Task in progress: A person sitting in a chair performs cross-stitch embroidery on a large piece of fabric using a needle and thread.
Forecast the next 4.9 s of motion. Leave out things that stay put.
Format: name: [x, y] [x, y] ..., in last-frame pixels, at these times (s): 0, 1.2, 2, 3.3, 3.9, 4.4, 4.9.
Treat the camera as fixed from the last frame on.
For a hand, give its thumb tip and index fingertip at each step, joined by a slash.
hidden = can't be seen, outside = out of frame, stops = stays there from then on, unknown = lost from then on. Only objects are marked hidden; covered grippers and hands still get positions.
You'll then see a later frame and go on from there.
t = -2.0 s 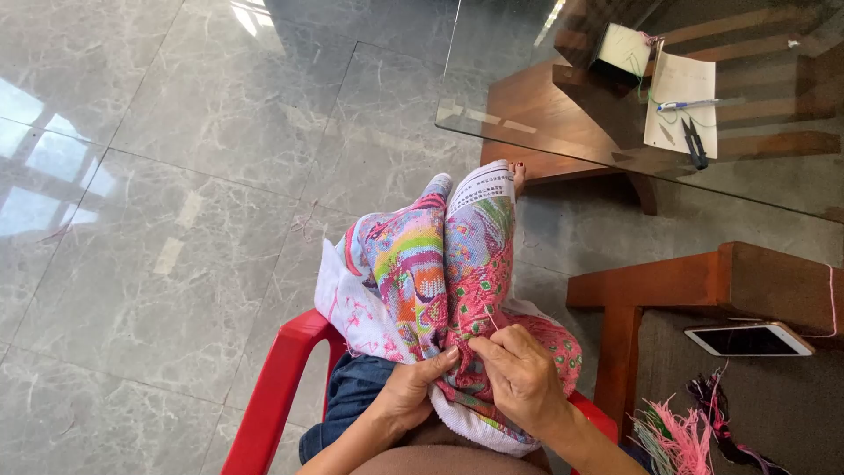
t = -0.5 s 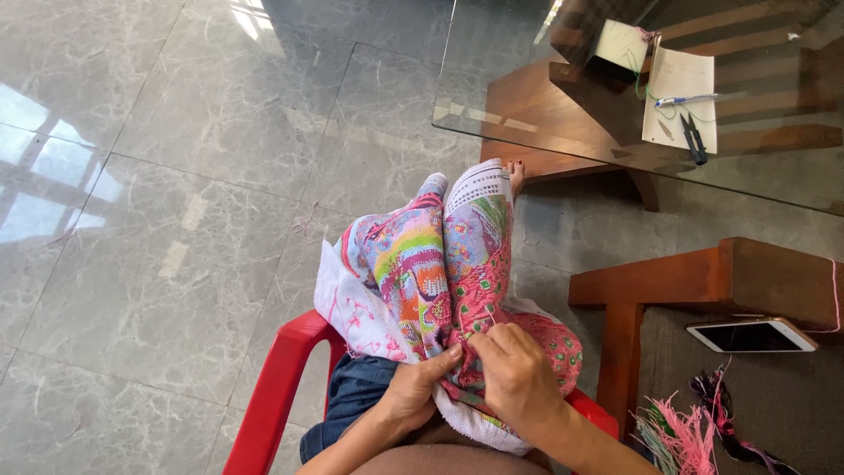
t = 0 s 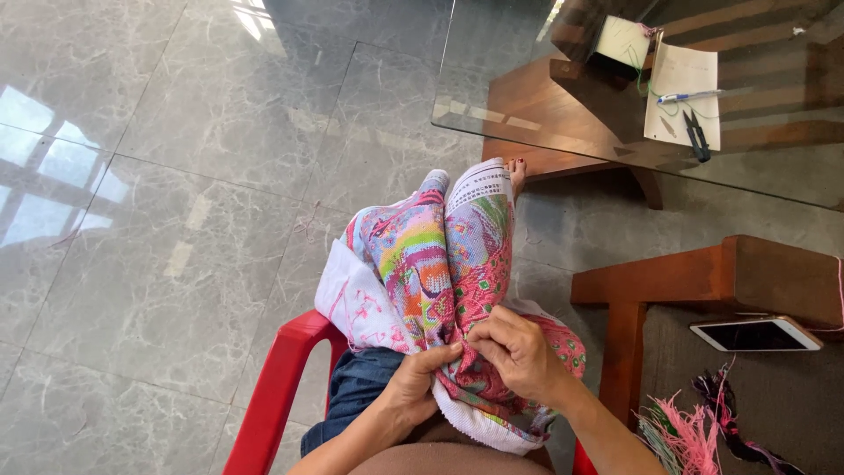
colorful cross-stitch fabric: [446, 303] [443, 303] [447, 302] [443, 289] [446, 260] stops
needle with pink thread: [466, 340] hidden [497, 409] [476, 267] hidden hidden hidden
small silver needle threader: [667, 127] [667, 127] [667, 127] [667, 127] [667, 127] [658, 127] [640, 126]
left hand: [463, 350]/[472, 341] [457, 350]/[453, 320] [458, 366]/[455, 332] [451, 284]/[467, 263] [438, 256]/[435, 257] unknown

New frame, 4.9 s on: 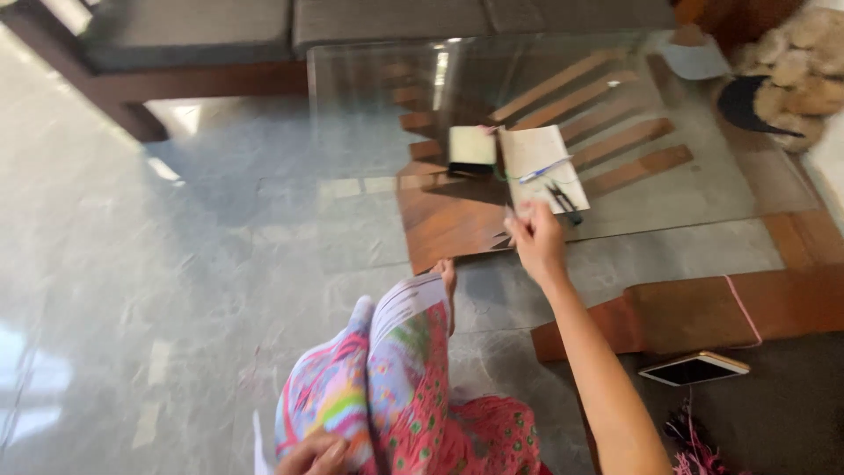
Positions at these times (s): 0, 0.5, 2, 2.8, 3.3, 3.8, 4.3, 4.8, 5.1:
small silver needle threader: [512, 216] outside outside outside outside outside outside outside outside
left hand: [339, 448]/[342, 453] outside outside outside outside outside outside outside outside
right hand: [509, 220]/[519, 212] outside outside outside outside outside outside outside outside

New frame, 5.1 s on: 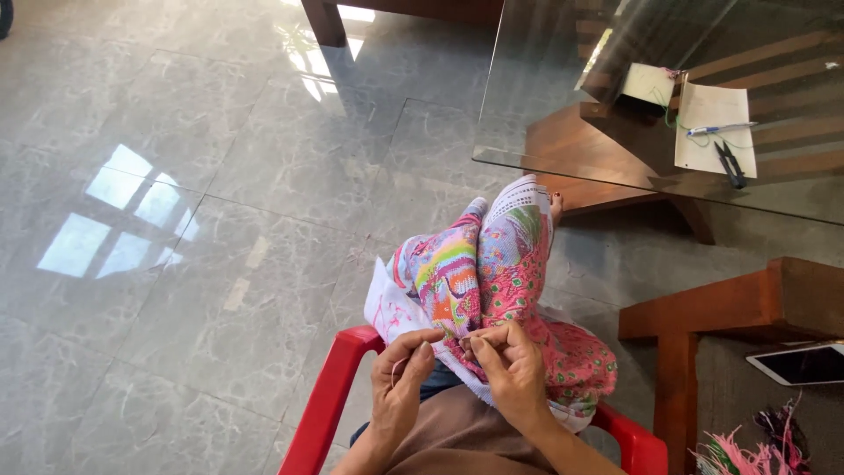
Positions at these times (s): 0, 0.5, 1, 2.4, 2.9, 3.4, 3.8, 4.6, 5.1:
needle with pink thread: [443, 338] [467, 358] [488, 375] [501, 363] [493, 393] hidden hidden [520, 361] [526, 348]
small silver needle threader: [468, 338] [477, 356] [497, 370] [515, 381] hidden hidden hidden [694, 156] [694, 156]
left hand: [426, 347]/[442, 337] [450, 364]/[465, 355] [481, 400]/[480, 400] [493, 354]/[492, 369] [490, 356]/[485, 374] [489, 330]/[469, 338] [510, 318]/[489, 324] [521, 383]/[525, 370] [457, 338]/[467, 317]
right hand: [477, 340]/[476, 344] [482, 359]/[482, 359] [508, 371]/[509, 380] [522, 389]/[525, 401] outside [725, 171]/[726, 163] [696, 162]/[707, 147] [539, 371]/[526, 367] [544, 371]/[540, 367]

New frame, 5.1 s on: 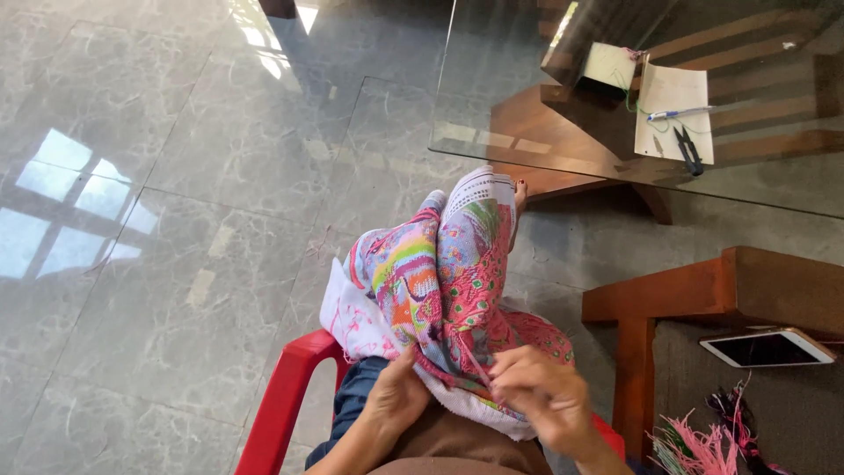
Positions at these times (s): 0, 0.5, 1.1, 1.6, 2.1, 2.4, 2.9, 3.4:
needle with pink thread: [480, 368] [470, 375] [461, 361] stops
left hand: [414, 348]/[426, 322] [455, 366]/[461, 337] [459, 374]/[453, 331] [458, 372]/[450, 328] [461, 373]/[458, 337] [455, 372]/[449, 333] [455, 375]/[462, 354] [457, 373]/[459, 346]
right hand: [499, 393]/[494, 389] [487, 382]/[478, 371] [474, 364]/[464, 352] [477, 364]/[462, 355] [474, 369]/[463, 356] [478, 364]/[468, 357] [473, 359]/[462, 357] [466, 380]/[472, 359]

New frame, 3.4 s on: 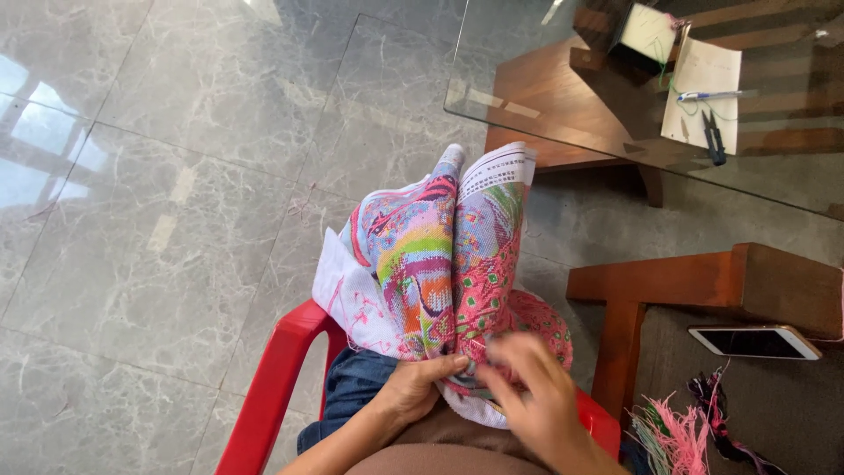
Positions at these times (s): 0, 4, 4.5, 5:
colorful cross-stitch fabric: [448, 290] [448, 312] stops
left hand: [466, 359]/[466, 330] [453, 355]/[450, 311] stops

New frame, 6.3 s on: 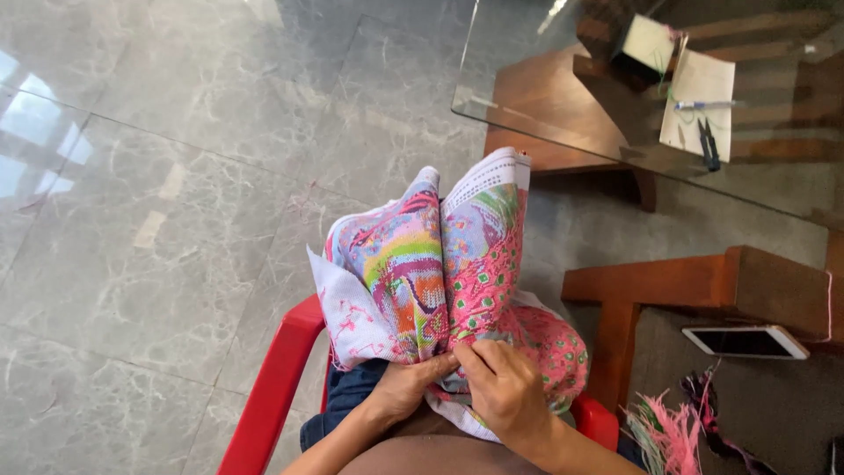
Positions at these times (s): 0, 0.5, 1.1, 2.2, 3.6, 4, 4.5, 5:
colorful cross-stitch fabric: [443, 290] [444, 296] [443, 294] [441, 292] [447, 292] [451, 292] [450, 292] [440, 269]
needle with pink thread: [456, 344] [482, 352] [506, 340] [478, 353] [469, 354] [470, 352] [477, 344] [457, 344]
left hand: [458, 355]/[459, 338] [458, 358]/[455, 322] [461, 349]/[451, 308] [462, 361]/[455, 317] [463, 360]/[469, 335] [461, 361]/[466, 330] [470, 359]/[464, 320] [443, 344]/[449, 334]
right hand: [466, 351]/[457, 347] [519, 349]/[510, 352] [555, 332]/[548, 325] [506, 351]/[492, 345] [481, 360]/[474, 351] [478, 353]/[469, 348] [480, 356]/[478, 341] [466, 353]/[461, 351]

